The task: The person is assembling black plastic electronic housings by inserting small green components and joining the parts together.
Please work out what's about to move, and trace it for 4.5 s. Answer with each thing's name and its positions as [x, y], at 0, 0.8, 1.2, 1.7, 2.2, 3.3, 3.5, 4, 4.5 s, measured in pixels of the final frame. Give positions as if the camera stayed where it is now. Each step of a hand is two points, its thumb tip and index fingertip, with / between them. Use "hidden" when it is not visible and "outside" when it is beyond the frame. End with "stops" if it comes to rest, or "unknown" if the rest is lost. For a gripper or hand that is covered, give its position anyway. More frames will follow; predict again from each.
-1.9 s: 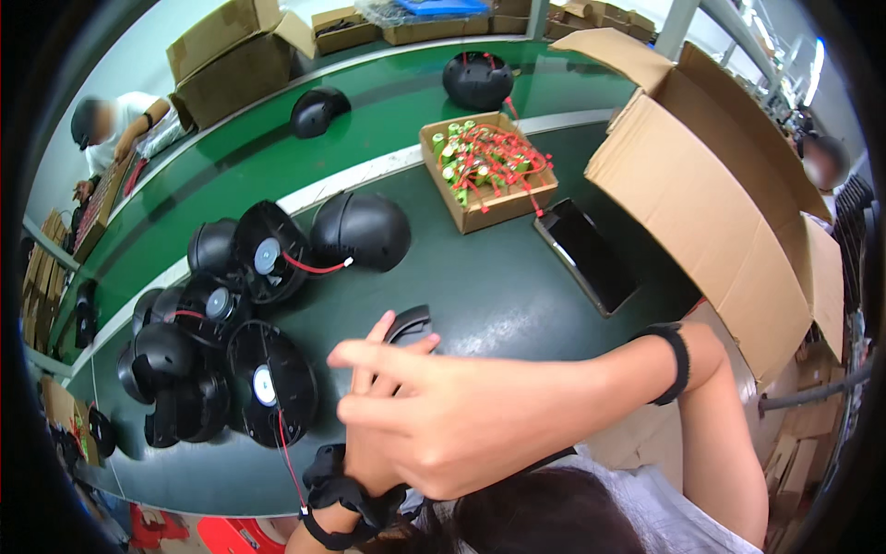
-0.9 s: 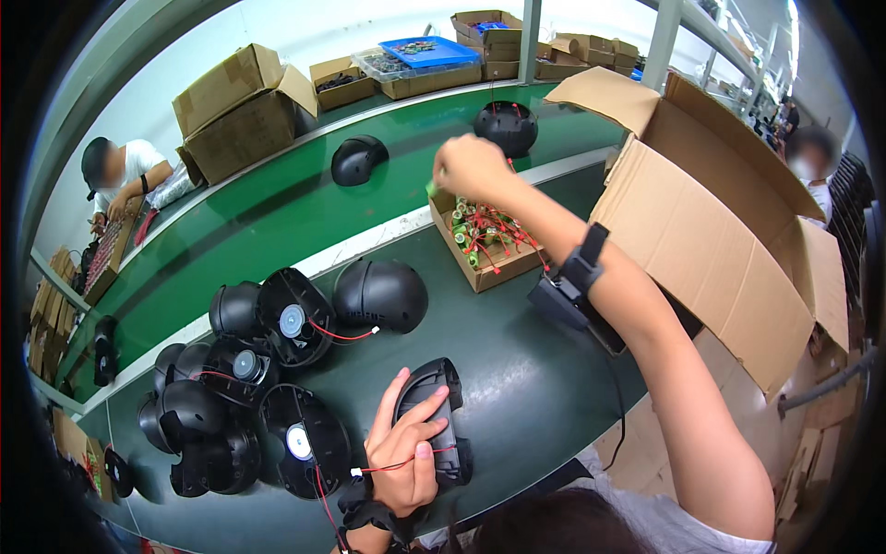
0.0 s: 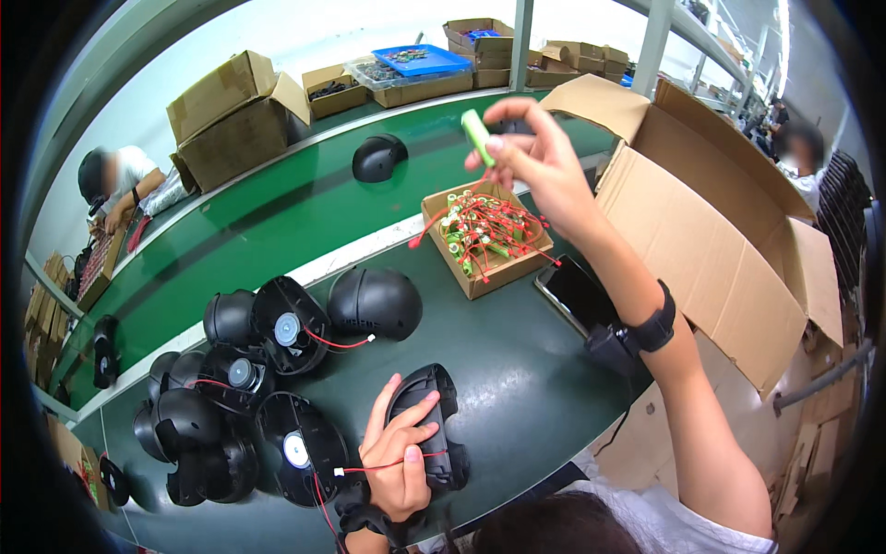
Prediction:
black half shell with speaker and wire: [429, 427] [425, 425] [429, 430] [429, 427] [428, 432] [447, 436] [445, 433] [438, 440] [414, 406]
green battery with red wire: [479, 138] [448, 380] [453, 393] [451, 391] [450, 395] [460, 396] [462, 396] hidden hidden
left hand: [417, 440]/[434, 432] [392, 438]/[423, 426] [417, 448]/[437, 436] [401, 442]/[429, 432] [411, 446]/[433, 438] [436, 450]/[452, 422] [434, 446]/[456, 414] [418, 449]/[441, 413] [399, 445]/[413, 412]
right hand: [494, 138]/[486, 126] [460, 375]/[453, 376] [448, 400]/[474, 401] [461, 397]/[436, 338] [451, 400]/[424, 369] [455, 433]/[450, 417] [452, 416]/[419, 365] [452, 411]/[427, 382] [450, 104]/[443, 93]

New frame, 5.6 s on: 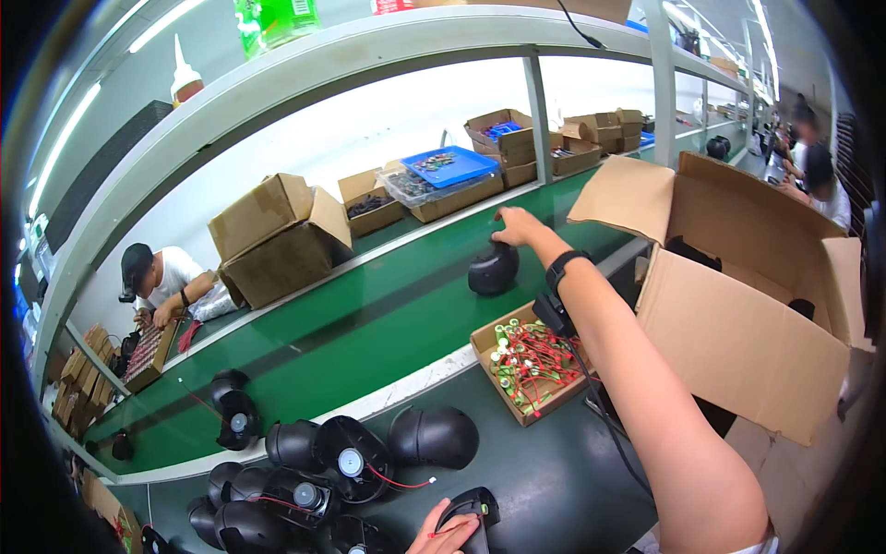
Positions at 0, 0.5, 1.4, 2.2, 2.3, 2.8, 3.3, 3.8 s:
black half shell with speaker and wire: [468, 522] [461, 523] [475, 510] [484, 533] [484, 536] [489, 544] [490, 544] [498, 511]
black domed cover shell: [493, 267] [497, 274] [552, 469] [524, 518] [532, 523] [539, 534] [541, 535] [544, 521]
left hand: [464, 549]/[475, 523] [461, 551]/[472, 525] [457, 518]/[469, 493] [487, 541]/[494, 512] [487, 544]/[496, 514] outside/[504, 527] outside/[508, 529] outside/[461, 495]
right hand: [496, 236]/[500, 217] [466, 252]/[491, 257] [554, 495]/[538, 455] [528, 492]/[493, 471] [532, 490]/[498, 474] [532, 488]/[496, 484] [532, 511]/[488, 492] [535, 512]/[505, 460]

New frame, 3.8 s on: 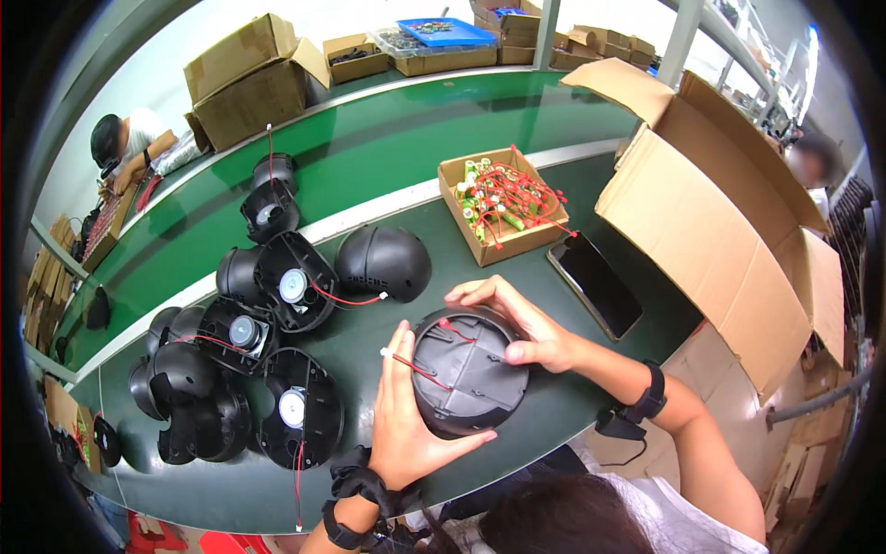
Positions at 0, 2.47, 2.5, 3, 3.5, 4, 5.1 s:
black half shell with speaker and wire: [443, 364] [449, 115] stops
black domed cover shell: [494, 378] [468, 114] stops
black half shell with speaker and wire: [270, 209] [413, 399] [408, 395] [425, 440] [402, 362] [415, 358] [414, 341]
left hand: [492, 434]/[409, 326] [455, 328]/[428, 289] [456, 327]/[427, 289] [482, 369]/[467, 356] [440, 389]/[442, 366] [438, 394]/[440, 371] [458, 400]/[453, 372]
right hand: [487, 361]/[459, 297] [509, 396]/[498, 379] [509, 394]/[497, 376] [501, 353]/[492, 341] [477, 374]/[485, 364] [470, 390]/[482, 381] [433, 410]/[448, 392]

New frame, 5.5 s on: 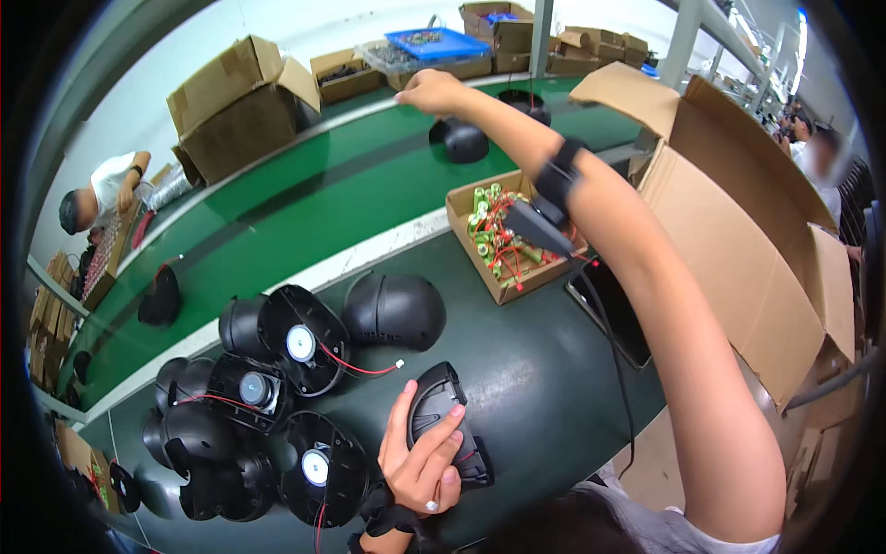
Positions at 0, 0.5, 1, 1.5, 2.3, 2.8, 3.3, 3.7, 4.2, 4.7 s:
black half shell with speaker and wire: [447, 427] [442, 437] [445, 435] [444, 440] [449, 439] [438, 440] [440, 445] [447, 449] stops
black domed cover shell: [460, 140] [476, 142] [484, 350] [512, 346] stops
green battery with red wire: hidden hidden hidden hidden [480, 190] [468, 367] [472, 397] [473, 405] [472, 409] [475, 412]
left hand: [453, 456]/[454, 434] [447, 471]/[455, 448] [448, 455]/[455, 437] [449, 457]/[454, 441] [454, 446]/[458, 438] [402, 448]/[433, 432] [398, 456]/[431, 439] [414, 465]/[444, 450] [416, 464]/[446, 451] [428, 472]/[456, 454]
right hand: [392, 102]/[406, 99] [457, 125]/[472, 101] [487, 351]/[473, 302] [473, 191]/[478, 182] [484, 173]/[486, 167] [507, 354]/[505, 351] [500, 407]/[499, 401] [484, 412]/[490, 404] [483, 420]/[494, 412] [487, 417]/[447, 399]

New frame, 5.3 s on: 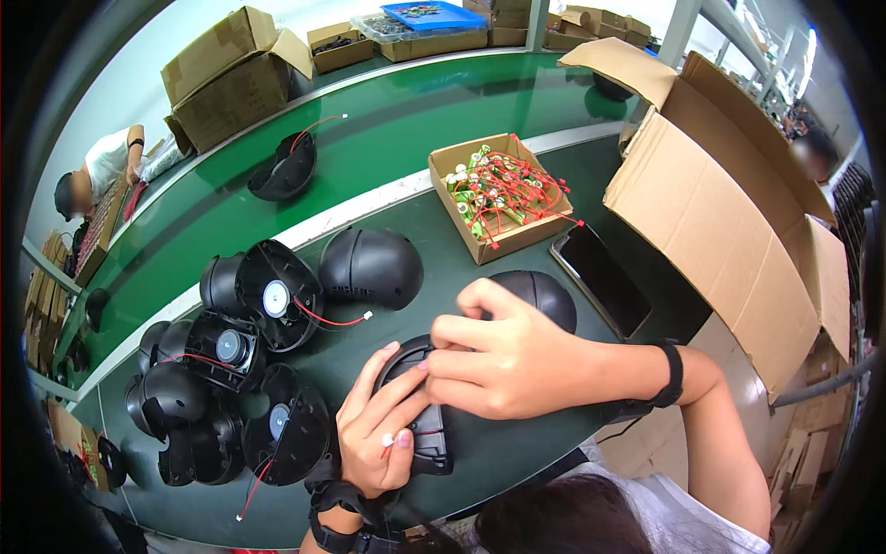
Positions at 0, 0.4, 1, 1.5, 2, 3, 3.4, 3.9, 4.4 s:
black half shell with speaker and wire: [415, 407] [408, 405] [416, 407] [414, 402] [411, 405] [420, 400] [426, 377] [427, 373] [419, 379]
black domed cover shell: [526, 302] [526, 302] [526, 302] [511, 332] [473, 391] [480, 407] [476, 402] [473, 400] [471, 410]
left hand: [412, 424]/[431, 392] [399, 418]/[428, 384] [392, 416]/[422, 380] [406, 420]/[422, 382] [415, 424]/[429, 385] [402, 428]/[394, 370] [488, 448]/[387, 343] [480, 453]/[402, 344] [475, 452]/[406, 344]
right hand: [454, 392]/[465, 382] [438, 372]/[397, 328] [445, 371]/[414, 328] [512, 371]/[507, 285] [486, 336]/[452, 323] [475, 345]/[420, 340] [493, 340]/[440, 311] [493, 324]/[447, 315] [514, 438]/[432, 319]

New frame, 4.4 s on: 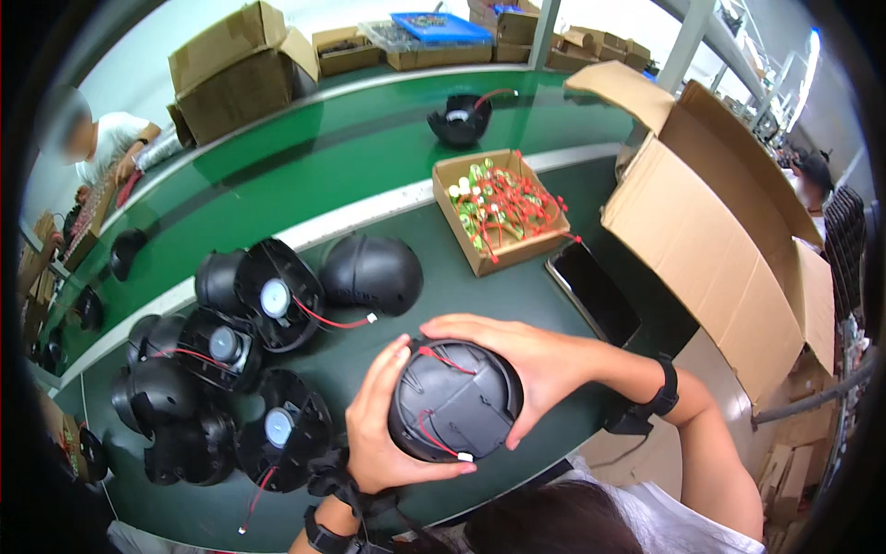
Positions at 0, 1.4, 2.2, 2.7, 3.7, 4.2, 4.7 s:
black half shell with speaker and wire: [431, 384] [306, 138] stops
black domed cover shell: [479, 414] [347, 126] stops
black half shell with speaker and wire: [460, 120] [508, 121] [459, 110] [437, 416] [425, 405] [427, 407] [419, 395]
left hand: [473, 459]/[411, 350] [467, 418]/[441, 432] [447, 407]/[436, 401] [449, 439]/[438, 382] [453, 439]/[432, 406] [451, 448]/[435, 407] [452, 443]/[440, 409]
right hand: [511, 445]/[436, 327] [499, 135]/[510, 114] [460, 43]/[484, 78] [452, 310]/[452, 341] [460, 434]/[453, 429] [491, 425]/[488, 411] [443, 470]/[450, 455]

